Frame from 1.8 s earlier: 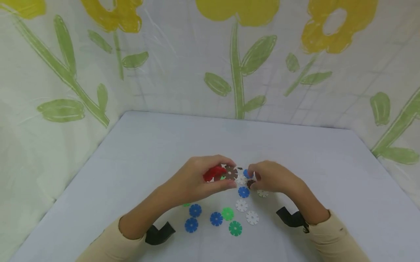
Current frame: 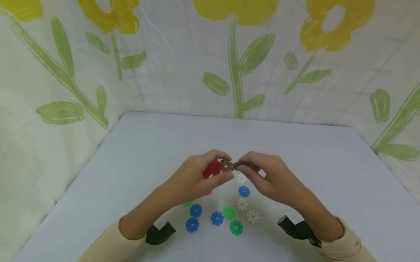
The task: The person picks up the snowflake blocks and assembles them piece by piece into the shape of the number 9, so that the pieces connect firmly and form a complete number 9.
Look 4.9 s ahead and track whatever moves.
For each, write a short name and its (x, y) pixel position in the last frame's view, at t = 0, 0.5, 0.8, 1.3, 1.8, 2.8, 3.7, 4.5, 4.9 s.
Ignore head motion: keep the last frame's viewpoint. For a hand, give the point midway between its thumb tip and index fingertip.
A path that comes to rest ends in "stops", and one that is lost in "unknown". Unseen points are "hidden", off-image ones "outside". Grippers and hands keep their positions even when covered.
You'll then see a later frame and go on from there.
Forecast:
multicolored snowflake block chain: (214, 169) (216, 172) (218, 174) (208, 160) (214, 170) (220, 175) (206, 169) (199, 159) (204, 165)
brown snowflake block: (240, 166) (240, 170) (241, 172) (239, 169) (240, 166) (240, 173) (226, 160) (216, 157) (223, 164)
left hand: (228, 170) (230, 175) (230, 178) (223, 162) (229, 171) (232, 178) (220, 165) (210, 160) (218, 168)
right hand: (235, 169) (235, 175) (236, 178) (233, 173) (234, 172) (235, 178) (225, 171) (236, 167) (240, 167)

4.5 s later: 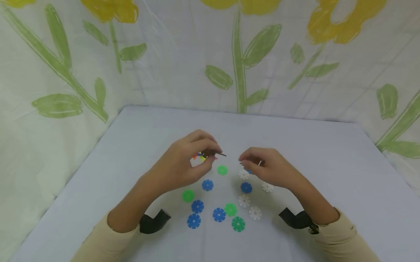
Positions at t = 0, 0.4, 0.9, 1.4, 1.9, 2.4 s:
multicolored snowflake block chain: (201, 156) (208, 162) (208, 161) (207, 165) (206, 157) (210, 159)
brown snowflake block: (220, 154) (227, 161) (228, 158) (229, 155) (226, 150) (229, 153)
blue snowflake block: (246, 188) (246, 188) (246, 188) (246, 185) (240, 159) (242, 155)
left hand: (214, 157) (221, 165) (224, 163) (225, 157) (223, 154) (226, 158)
right hand: (239, 164) (243, 164) (243, 184) (246, 185) (238, 159) (238, 155)

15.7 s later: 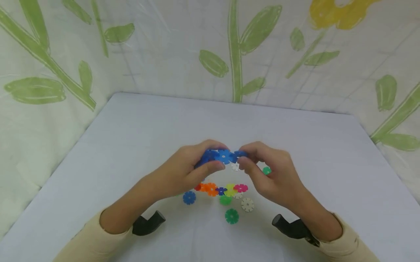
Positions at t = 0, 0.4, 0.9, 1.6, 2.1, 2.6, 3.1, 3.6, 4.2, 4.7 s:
multicolored snowflake block chain: (199, 186) (201, 187) (184, 161) (181, 170) (184, 172) (188, 170) (202, 172) (206, 176) (207, 169) (191, 169)
blue snowflake block: (225, 156) (223, 159) (186, 135) (191, 137) (195, 141) (195, 142) hidden hidden hidden hidden
blue snowflake block: (239, 156) (236, 157) (200, 130) (204, 130) (209, 135) (208, 142) (220, 152) (224, 152) (221, 157) (197, 142)
blue snowflake block: (189, 197) (189, 197) (189, 197) (200, 205) (210, 214) (223, 184) (233, 159) (235, 159) (232, 161) (211, 144)
left hand: (223, 161) (223, 166) (197, 139) (201, 139) (205, 144) (206, 147) (217, 155) (223, 154) (226, 162) (208, 149)
right hand: (237, 160) (231, 162) (208, 195) (200, 221) (206, 215) (218, 180) (232, 156) (233, 156) (233, 155) (238, 143)

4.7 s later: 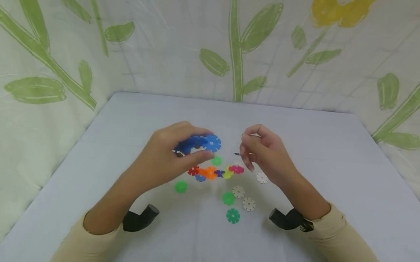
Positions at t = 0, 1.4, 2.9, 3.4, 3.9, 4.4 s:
multicolored snowflake block chain: (193, 169) (186, 167) (199, 190) (208, 187) (212, 178) (181, 170)
blue snowflake block: (199, 141) (191, 136) (212, 158) (214, 161) hidden hidden
blue snowflake block: (212, 143) (204, 137) (225, 162) (228, 165) (213, 156) (185, 136)
blue snowflake block: (200, 178) hidden (240, 166) (241, 166) (229, 156) (200, 136)
left hand: (210, 148) (201, 140) (223, 167) (228, 169) (224, 160) (196, 138)
right hand: (239, 142) (200, 223) (237, 167) (235, 167) (237, 156) (236, 174)

